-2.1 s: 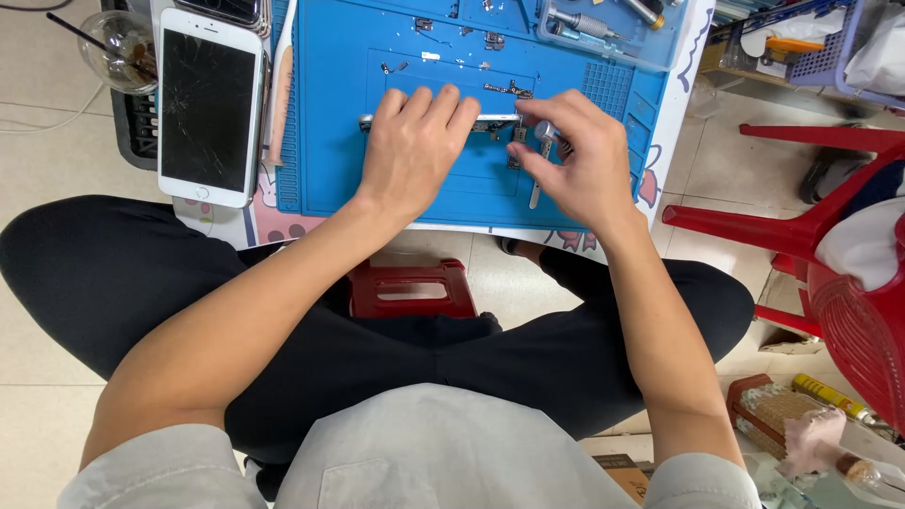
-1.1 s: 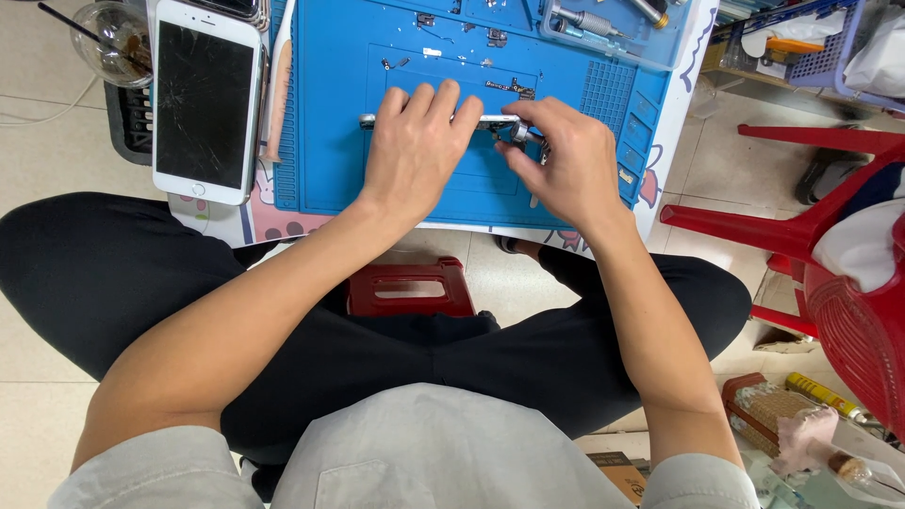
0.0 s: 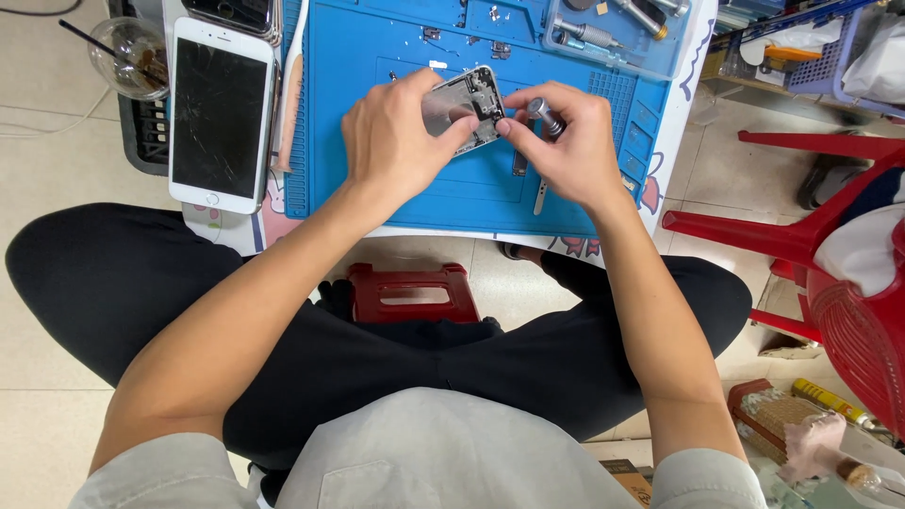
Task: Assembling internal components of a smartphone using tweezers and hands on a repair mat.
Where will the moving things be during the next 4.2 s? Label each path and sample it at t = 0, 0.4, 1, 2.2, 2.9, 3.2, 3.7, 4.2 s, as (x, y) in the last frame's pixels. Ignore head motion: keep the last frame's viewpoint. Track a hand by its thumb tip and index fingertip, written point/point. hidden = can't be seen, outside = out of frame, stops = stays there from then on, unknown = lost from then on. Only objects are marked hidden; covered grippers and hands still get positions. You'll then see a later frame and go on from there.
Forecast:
open silver phone housing: (445, 120) (450, 129) (457, 135) (454, 149) (456, 146) (456, 149) (480, 154) (462, 127)
silver precision screwdriver: (546, 117) (542, 111) (546, 106) (528, 118) (535, 121) (537, 118) (564, 106) (692, 27)
left hand: (475, 118)/(440, 94) (476, 132)/(447, 126) (465, 134)/(451, 113) (473, 126)/(458, 111) (475, 134)/(464, 125) (476, 135)/(466, 126) (490, 170)/(470, 83) (447, 131)/(459, 86)
right hand: (500, 121)/(503, 107) (503, 116)/(502, 106) (506, 112)/(502, 98) (500, 121)/(494, 109) (498, 126)/(487, 115) (494, 121)/(487, 114) (521, 109)/(517, 103) (673, 31)/(648, 55)

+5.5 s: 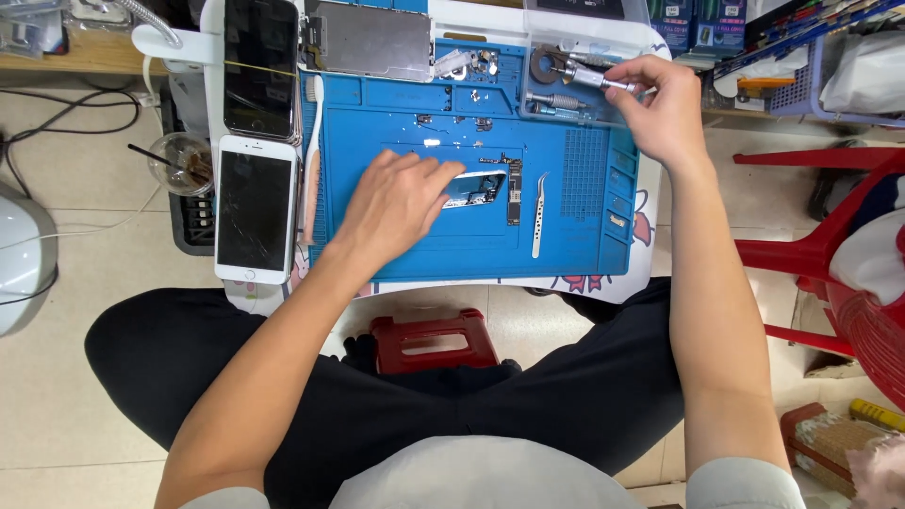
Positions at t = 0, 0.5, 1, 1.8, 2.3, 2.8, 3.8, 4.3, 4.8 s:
silver precision screwdriver: (597, 79) (583, 93) stops
curved metal tweezers: (539, 216) (539, 216) (542, 215) (615, 239) (630, 213) (618, 214) (623, 208) (620, 201) (593, 163)
left hand: (439, 195)/(456, 171) (445, 196)/(444, 185) stops
right hand: (611, 89)/(606, 78) (601, 101)/(602, 92) (539, 221)/(547, 225) (592, 215)/(577, 220) (609, 204)/(609, 196) (598, 205)/(600, 199) (602, 199)/(603, 193) (600, 194)/(599, 190) (581, 173)/(598, 194)

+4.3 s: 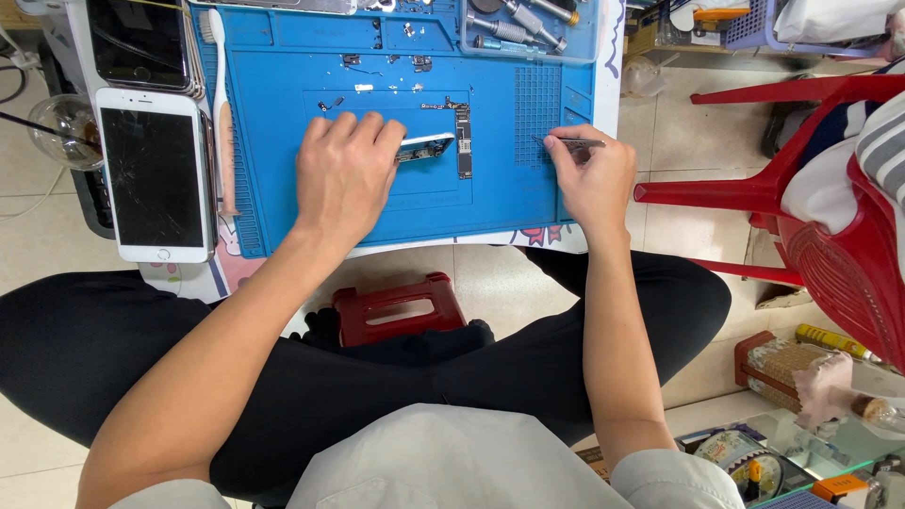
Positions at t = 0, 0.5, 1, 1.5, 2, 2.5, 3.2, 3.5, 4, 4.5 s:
curved metal tweezers: (574, 143) (545, 101) (588, 124) (570, 163) (573, 157) (504, 163) (478, 150) (503, 154) (475, 165) (477, 161)
left hand: (385, 159)/(393, 139) (384, 148)/(388, 143) (376, 139)/(386, 148) (385, 162)/(391, 141) (402, 171)/(406, 125) (398, 132)/(410, 137) (398, 147)/(408, 152) (398, 140)/(404, 147) (400, 142)/(409, 147) (399, 141)/(413, 142)
right hand: (554, 138)/(553, 132) (534, 116)/(553, 138) (561, 123)/(557, 127) (550, 148)/(552, 145) (542, 140)/(542, 138) (461, 154)/(460, 148) (440, 147)/(439, 144) (457, 141)/(460, 137) (439, 153)/(440, 152) (438, 152)/(438, 150)

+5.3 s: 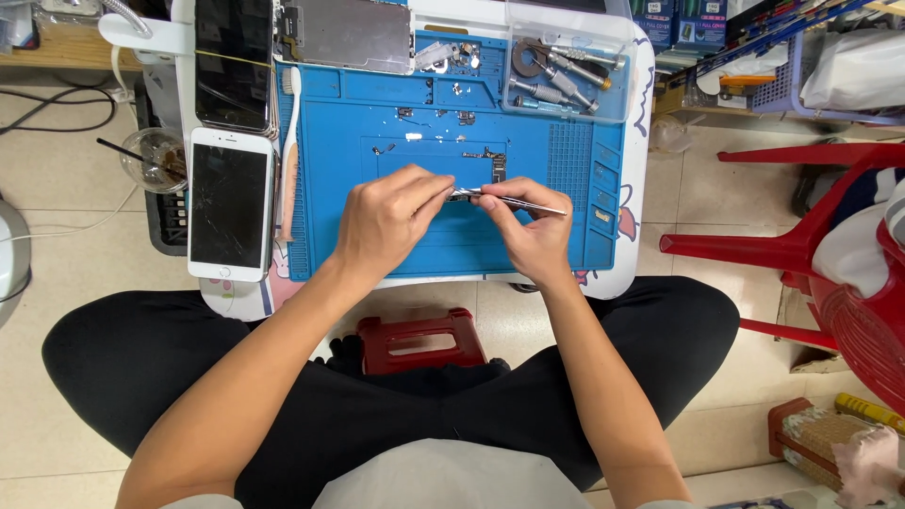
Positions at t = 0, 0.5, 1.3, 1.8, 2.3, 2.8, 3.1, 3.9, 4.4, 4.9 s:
curved metal tweezers: (516, 202) (518, 201) (499, 205) (484, 229) (463, 243) (447, 235) (447, 237) (463, 242) (559, 187) (550, 206)
left hand: (444, 185)/(455, 185) (445, 185)/(454, 187) (444, 182)/(451, 188) (443, 201)/(452, 186) (427, 187)/(443, 173) (425, 186)/(441, 172) (426, 187)/(441, 171) (423, 184)/(440, 173) (424, 190)/(436, 191) (423, 186)/(434, 192)
right hand: (475, 194)/(476, 190) (476, 192)/(477, 188) (474, 190)/(473, 188) (484, 210)/(481, 211) (460, 226)/(457, 225) (451, 219)/(447, 220) (450, 219)/(448, 220) (471, 220)/(471, 220) (599, 187)/(592, 159) (559, 212)/(566, 194)

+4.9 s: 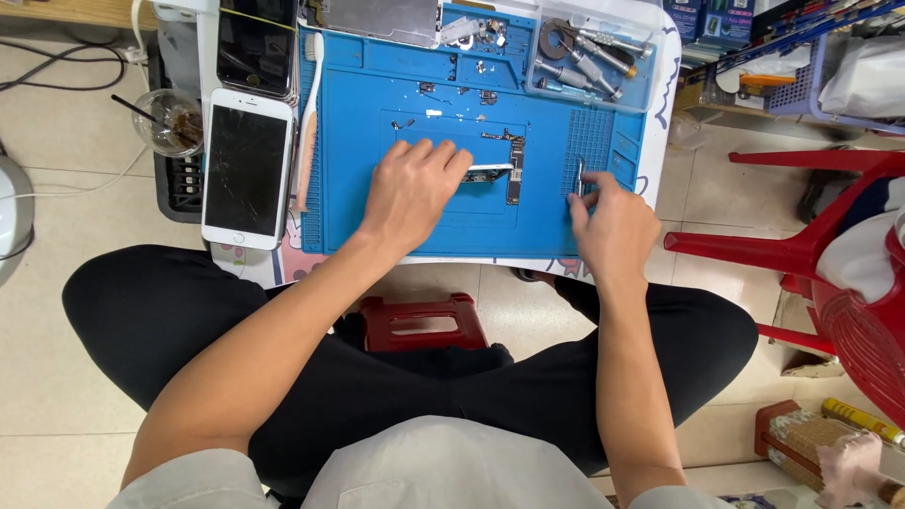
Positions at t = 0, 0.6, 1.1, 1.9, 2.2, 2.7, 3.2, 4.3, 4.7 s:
open silver phone housing: (471, 173) (472, 173) (470, 172) (470, 171) (469, 173) (466, 172) (462, 172) (453, 170) (447, 169)
silver precision screwdriver: (591, 71) (591, 71) (596, 66) (502, 190) (496, 191) (498, 166) (492, 164) hidden hidden
left hand: (441, 165)/(453, 171) (426, 160)/(450, 166) (422, 161)/(450, 164) (444, 158)/(453, 164) (442, 157)/(450, 170) (436, 156)/(450, 168) (442, 157)/(453, 163) (422, 161)/(435, 163) (429, 179)/(430, 158)
right hand: (575, 199)/(584, 181) (630, 90)/(623, 88) (616, 81)/(622, 78) (481, 190)/(486, 189) (477, 191)/(480, 192) (477, 162)/(483, 166) (472, 161)/(482, 164) (465, 155)/(455, 149) (466, 150)/(446, 139)

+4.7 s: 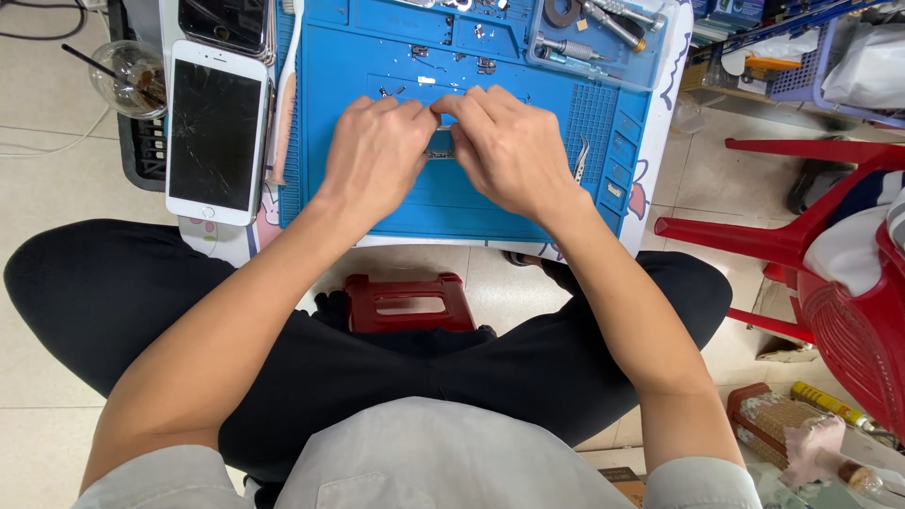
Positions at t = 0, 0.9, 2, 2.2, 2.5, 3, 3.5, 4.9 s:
open silver phone housing: (441, 143) (441, 142) (443, 145) (447, 143) (462, 144) (463, 135) (457, 126) (454, 178)
silver precision screwdriver: hidden hidden hidden hidden (633, 50) (609, 28) (600, 39) (600, 39)
left hand: (421, 152)/(423, 129) (419, 142)/(423, 131) (422, 143)/(424, 129) (435, 157)/(424, 133) (453, 150)/(435, 122) (446, 136)/(437, 117) (462, 147)/(443, 110) (431, 178)/(417, 121)
right hand: (464, 122)/(442, 109) (451, 118)/(445, 112) (444, 125)/(435, 115) (461, 129)/(453, 117) (669, 46)/(648, 39) (633, 41)/(623, 24) (623, 40)/(623, 20) (536, 173)/(533, 172)

